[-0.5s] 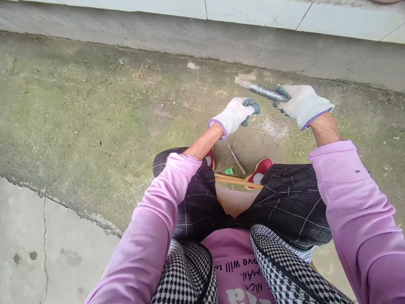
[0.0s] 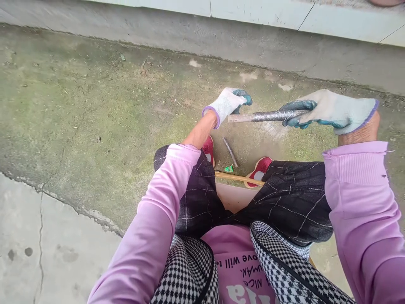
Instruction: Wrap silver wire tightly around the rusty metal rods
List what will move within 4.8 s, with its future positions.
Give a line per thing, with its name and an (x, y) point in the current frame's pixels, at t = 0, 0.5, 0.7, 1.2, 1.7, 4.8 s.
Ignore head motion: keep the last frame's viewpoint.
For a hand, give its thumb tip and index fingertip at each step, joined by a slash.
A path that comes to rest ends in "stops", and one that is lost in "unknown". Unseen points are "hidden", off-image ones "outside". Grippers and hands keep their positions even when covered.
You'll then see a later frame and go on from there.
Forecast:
wire-wrapped rod: (271, 116) (277, 90) (275, 81) (235, 129) (236, 121) hidden
left hand: (248, 101)/(248, 102) (260, 113)/(256, 114) (257, 102)/(250, 108) unknown
right hand: (290, 126)/(284, 119) (291, 104)/(287, 100) (276, 103)/(286, 95) (247, 145)/(252, 139) (244, 136)/(255, 131) unknown

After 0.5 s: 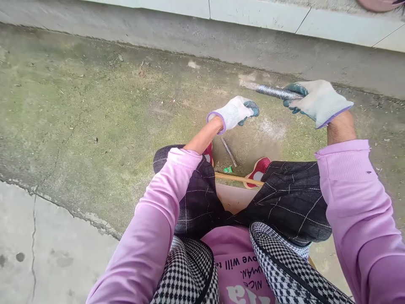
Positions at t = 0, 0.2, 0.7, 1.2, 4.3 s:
wire-wrapped rod: (276, 92) (274, 83) (235, 130) (236, 121) hidden
left hand: (259, 114)/(255, 115) (256, 104)/(249, 109) unknown
right hand: (290, 105)/(285, 102) (275, 104)/(285, 96) (247, 146)/(251, 139) (244, 136)/(254, 132) unknown

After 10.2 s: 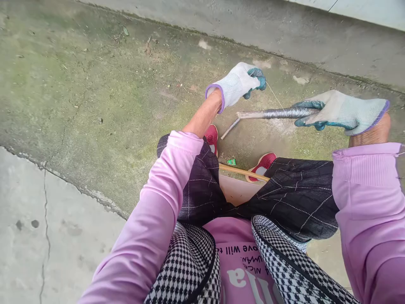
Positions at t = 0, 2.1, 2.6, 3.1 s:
wire-wrapped rod: (282, 113) (289, 98) (284, 103) (281, 109)
right hand: (287, 122)/(293, 115) (295, 117)/(298, 104) unknown

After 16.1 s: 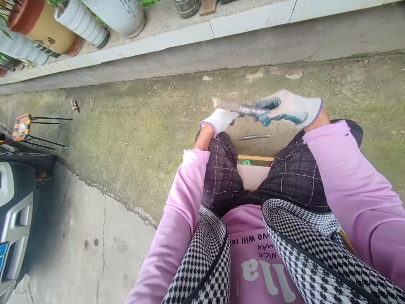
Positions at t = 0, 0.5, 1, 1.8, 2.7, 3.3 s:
wire-wrapped rod: (249, 110) (253, 110) (252, 106) (263, 119) (250, 104) (251, 101)
left hand: (241, 116)/(241, 117) (238, 116)/(239, 116) (242, 114)/(243, 115) (238, 113)/(240, 111) (242, 115)/(242, 117) (245, 113)/(244, 109)
right hand: (250, 121)/(250, 115) (264, 116)/(264, 115) (256, 120)/(254, 112) (274, 123)/(268, 122) (255, 112)/(254, 108) (267, 61)/(268, 53)

